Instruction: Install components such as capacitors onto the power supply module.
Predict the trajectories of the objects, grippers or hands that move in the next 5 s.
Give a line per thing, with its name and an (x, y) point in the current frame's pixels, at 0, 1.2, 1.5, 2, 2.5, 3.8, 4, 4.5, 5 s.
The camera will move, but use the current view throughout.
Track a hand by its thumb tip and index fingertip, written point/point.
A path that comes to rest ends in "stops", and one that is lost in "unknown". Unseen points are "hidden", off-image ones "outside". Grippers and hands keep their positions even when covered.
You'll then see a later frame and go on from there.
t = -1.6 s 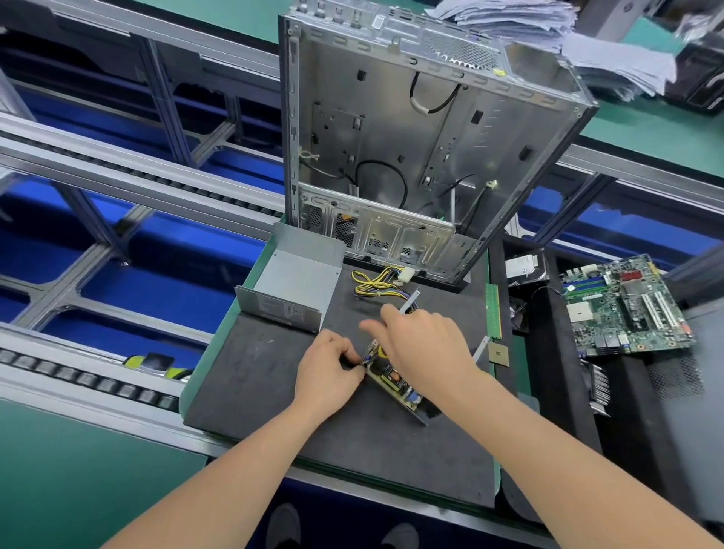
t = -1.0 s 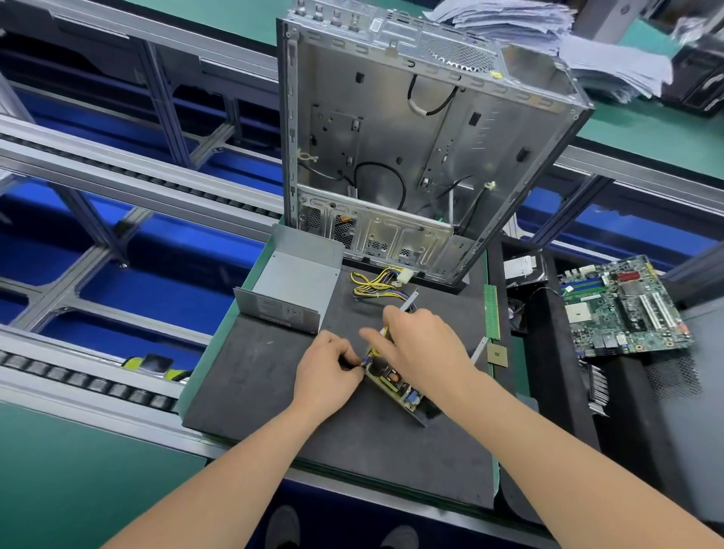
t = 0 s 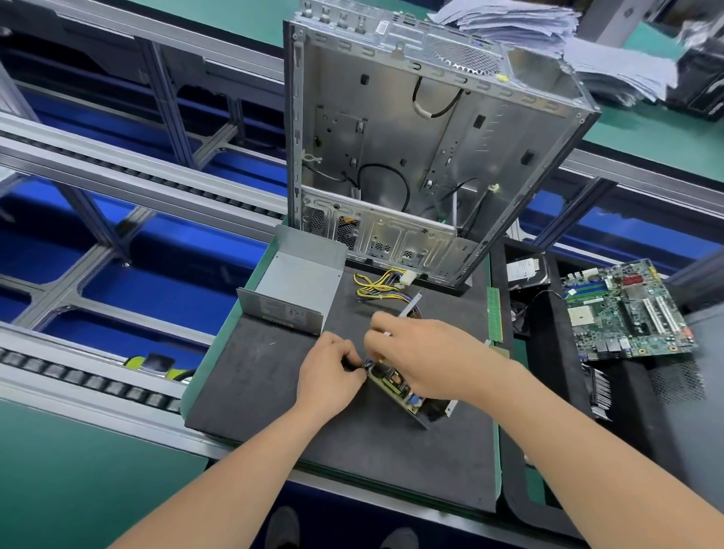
yellow and black screwdriver: hidden (462, 311) (548, 324) (587, 371) (588, 387) (586, 391) (587, 392) (575, 386) (521, 418)
open power supply module with yellow wires: (409, 378) (420, 364) (430, 356) stops
clear plastic parts box: hidden (533, 432) (533, 432) (533, 432) (546, 440) (530, 386) stops
left hand: (360, 371)/(356, 371) (378, 346)/(388, 328) (428, 322)/(448, 323) (527, 368)/(546, 373) (533, 470)/(528, 408) (501, 463)/(505, 443) (509, 471)/(511, 451) (542, 370)/(548, 382) (523, 341)/(540, 333)
right hand: (395, 358)/(380, 353) (471, 306)/(484, 314) (556, 333)/(568, 337) (578, 384)/(573, 362) (583, 396)/(579, 382) (584, 397)/(579, 384) (584, 397)/(579, 386) (569, 386)/(566, 383) (506, 434)/(516, 436)

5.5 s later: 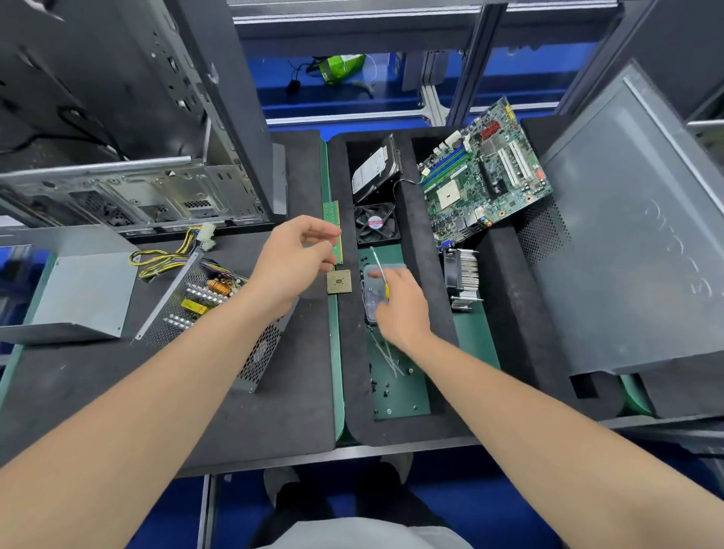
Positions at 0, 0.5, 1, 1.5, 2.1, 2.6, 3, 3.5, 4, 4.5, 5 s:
yellow and black screwdriver: (387, 289) (398, 309) (380, 269) (383, 266) (375, 274) (386, 254) (356, 258) (249, 262) (161, 271) (171, 275) (167, 265)
clear plastic parts box: (377, 294) (397, 363) (403, 381) stops
small black screw: hidden hidden hidden hidden hidden hidden (318, 226) (197, 232) (109, 245) (126, 271) (132, 289)
left hand: (318, 249)/(336, 236) (295, 230)/(315, 222) (285, 243)/(301, 237) (282, 248)/(300, 243) (278, 253)/(295, 248) (297, 249)/(309, 245) (312, 228)/(317, 221) (184, 230)/(188, 229) (105, 249)/(111, 243) (120, 276)/(118, 274) (125, 290)/(129, 295)
right hand: (388, 305)/(372, 276) (387, 322)/(391, 318) (378, 281)/(378, 282) (385, 280)/(384, 283) (374, 285)/(375, 287) (375, 254)/(377, 265) (318, 229)/(323, 243) (224, 252)/(207, 252) (160, 284)/(151, 265) (171, 289)/(146, 273) (168, 259)/(181, 253)

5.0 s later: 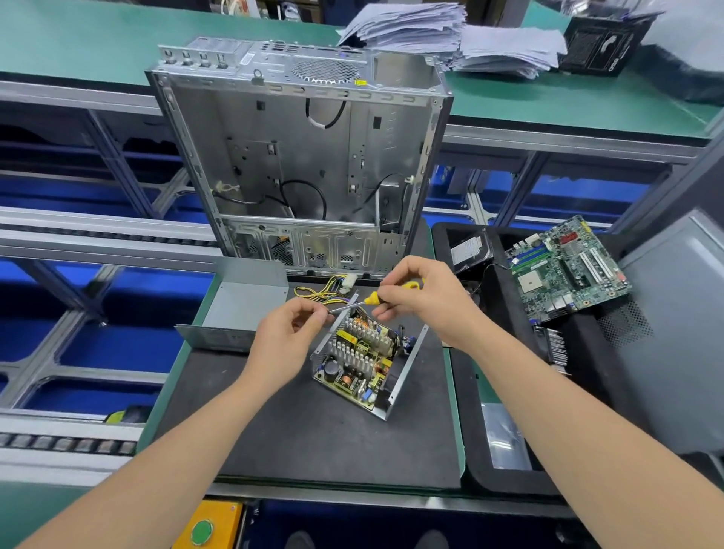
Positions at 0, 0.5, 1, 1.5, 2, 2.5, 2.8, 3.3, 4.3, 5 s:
yellow and black screwdriver: (377, 297) (388, 299) (398, 306) (387, 345) (380, 367) (375, 371) hidden hidden hidden hidden
small black screw: (329, 311) (344, 334) hidden hidden hidden hidden hidden hidden hidden hidden
left hand: (323, 312)/(328, 315) (328, 329)/(345, 332) (335, 374)/(353, 355) (360, 407)/(352, 373) (359, 407)/(353, 369) (366, 403)/(353, 368) (366, 398)/(356, 362) (366, 400)/(352, 374) (367, 401)/(360, 397) (370, 406)/(359, 397)
right hand: (381, 292)/(388, 289) (390, 275)/(399, 278) (386, 294)/(396, 292) (367, 349)/(378, 346) (362, 376)/(371, 372) (358, 383)/(370, 374) (345, 361)/(369, 352) (357, 347)/(377, 348) (371, 347)/(382, 357) (372, 368)/(375, 364)

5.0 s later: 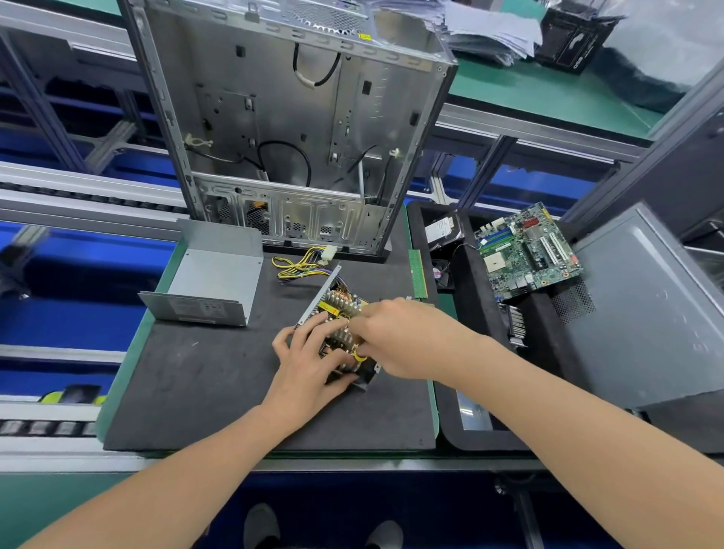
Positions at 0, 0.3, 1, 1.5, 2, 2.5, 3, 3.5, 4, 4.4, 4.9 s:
yellow and black screwdriver: hidden hidden hidden hidden hidden hidden hidden (407, 249) (439, 259) (420, 309) (403, 324)
open power supply module with yellow wires: (350, 328) (350, 329) (349, 328) (349, 328) (348, 328) (350, 328) (349, 328) (353, 329) (351, 336) (334, 334) (325, 331)
left hand: (352, 376)/(343, 368) (351, 376)/(343, 367) (348, 373)/(343, 366) (347, 374)/(347, 358) (348, 373)/(346, 368) (346, 373)/(347, 362) (345, 372)/(343, 360) (378, 327)/(333, 278) (351, 372)/(376, 277) (278, 322)/(372, 302) (342, 374)/(349, 275)
right hand: (362, 337)/(364, 334) (342, 316)/(375, 318) (341, 328)/(357, 322) (380, 355)/(364, 356) (358, 318)/(363, 314) (375, 351)/(362, 351) (353, 351)/(352, 342) (401, 235)/(403, 235) (429, 263)/(421, 261) (391, 300)/(410, 322) (372, 306)/(375, 319)

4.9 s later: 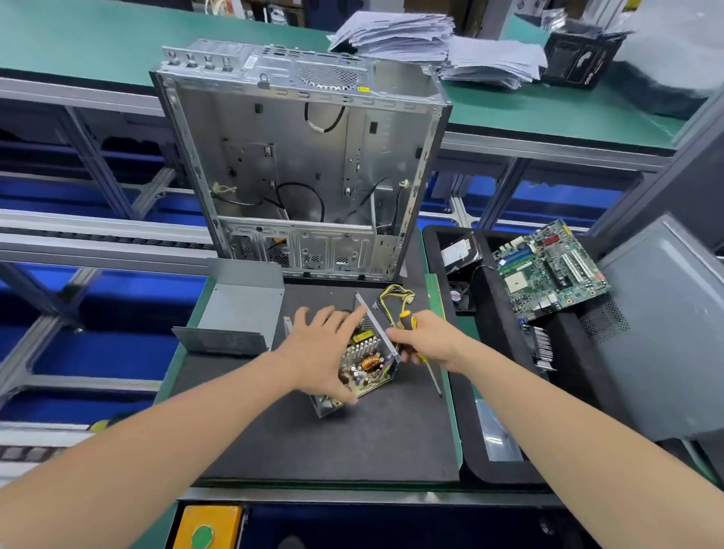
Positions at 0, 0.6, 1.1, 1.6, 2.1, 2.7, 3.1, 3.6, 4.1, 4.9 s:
yellow and black screwdriver: (419, 350) (445, 367) (376, 320) (382, 302) (526, 307) (516, 327) (507, 335) (462, 326) (483, 320) (461, 332)
left hand: (359, 403)/(364, 304) (362, 402)/(364, 303) (369, 398)/(353, 324) (377, 331)/(336, 295) (450, 338)/(460, 331) (446, 354)/(446, 344) (437, 350)/(435, 339) (436, 350)/(436, 340) (442, 344)/(441, 335) (414, 326)/(427, 321)
right hand: (387, 333)/(391, 346) (410, 373)/(419, 374) (366, 345)/(380, 328) (364, 322)/(372, 298) (515, 292)/(525, 314) (522, 352)/(513, 334) (509, 361)/(495, 338) (457, 346)/(457, 343) (469, 329)/(466, 333) (456, 335)/(452, 328)

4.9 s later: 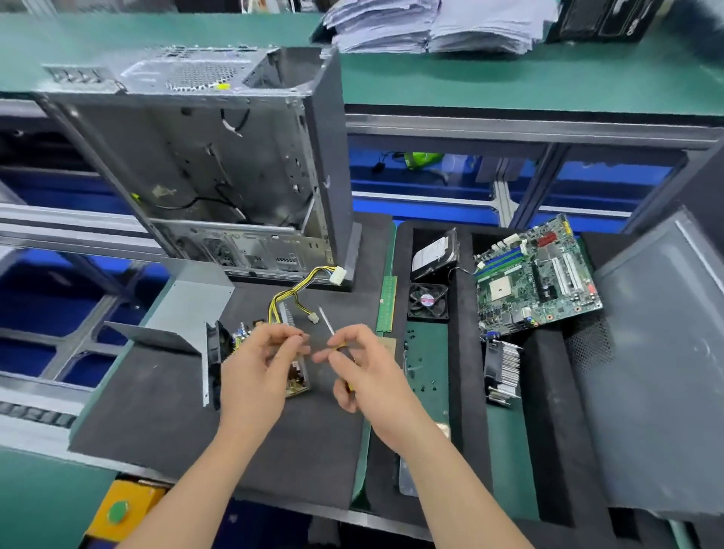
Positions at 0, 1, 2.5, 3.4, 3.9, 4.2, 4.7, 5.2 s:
yellow and black screwdriver: (343, 352) (282, 371) (310, 363) (293, 363) (288, 358) (278, 349) (289, 362) (315, 379)
small black screw: (307, 338) (240, 365) hidden hidden hidden hidden (259, 428) (278, 428)
left hand: (296, 341)/(302, 337) (232, 370)/(225, 364) (283, 371)/(290, 303) (292, 365)/(292, 309) (289, 364)/(291, 310) (287, 371)/(291, 313) (285, 384)/(294, 308) (286, 427)/(284, 421)
right hand: (335, 355)/(333, 346) (284, 381)/(277, 363) (302, 357)/(308, 354) (280, 372)/(279, 368) (261, 364)/(291, 363) (245, 350)/(285, 353) (277, 371)/(284, 366) (311, 373)/(317, 373)

